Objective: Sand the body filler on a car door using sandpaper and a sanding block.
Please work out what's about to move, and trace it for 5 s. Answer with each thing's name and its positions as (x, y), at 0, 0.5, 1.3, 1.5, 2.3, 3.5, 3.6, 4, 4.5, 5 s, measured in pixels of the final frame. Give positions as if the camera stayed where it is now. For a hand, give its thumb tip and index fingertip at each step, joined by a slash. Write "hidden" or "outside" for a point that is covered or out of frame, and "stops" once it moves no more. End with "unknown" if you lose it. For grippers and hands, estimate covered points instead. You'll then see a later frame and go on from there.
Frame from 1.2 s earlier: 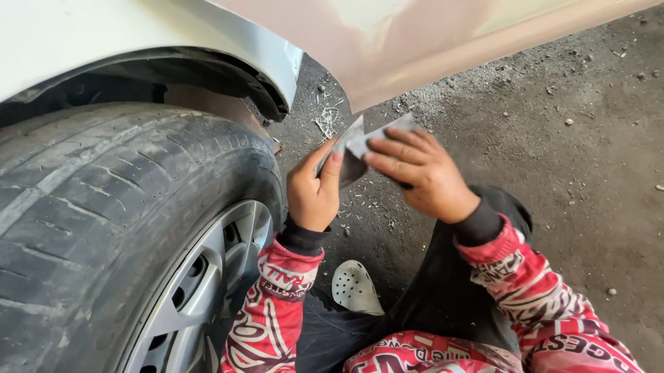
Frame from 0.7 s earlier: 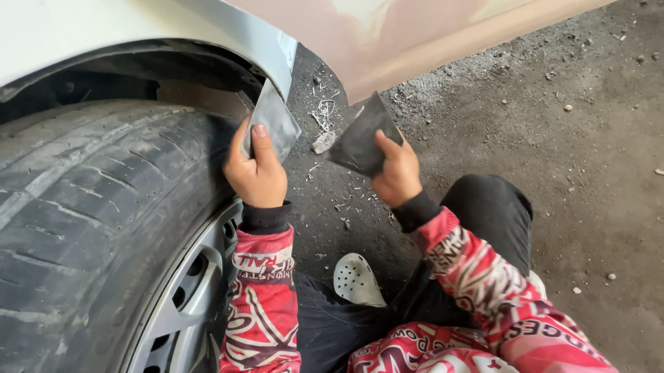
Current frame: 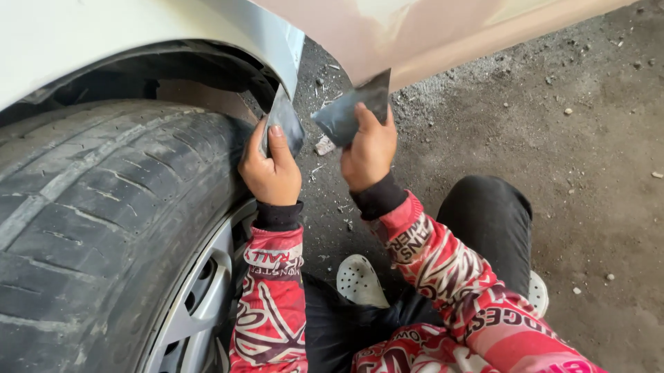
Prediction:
light gray metal putty spreader: (283, 124) (282, 126) (282, 127) (283, 125) (285, 127) (314, 138) (310, 140) (329, 144) (295, 134) (298, 133)
dark metal putty spreader: (353, 111) (348, 114) (359, 122) (350, 106) (366, 103) (370, 153) (378, 164) (367, 177) (352, 14) (355, 61)
left hand: (275, 128)/(268, 120) (271, 129)/(262, 120) (271, 130)/(265, 122) (271, 130)/(265, 122) (275, 129)/(268, 121) (285, 141)/(284, 128) (275, 145)/(274, 131) (313, 141)/(307, 125) (293, 133)/(285, 118) (297, 134)/(290, 118)
right hand: (363, 108)/(366, 98) (357, 106)/(361, 97) (369, 118)/(374, 105) (362, 100)/(367, 90) (376, 99)/(379, 87) (373, 164)/(348, 132) (384, 166)/(352, 146) (387, 186)/(351, 178) (332, 87)/(289, 36) (342, 97)/(307, 51)

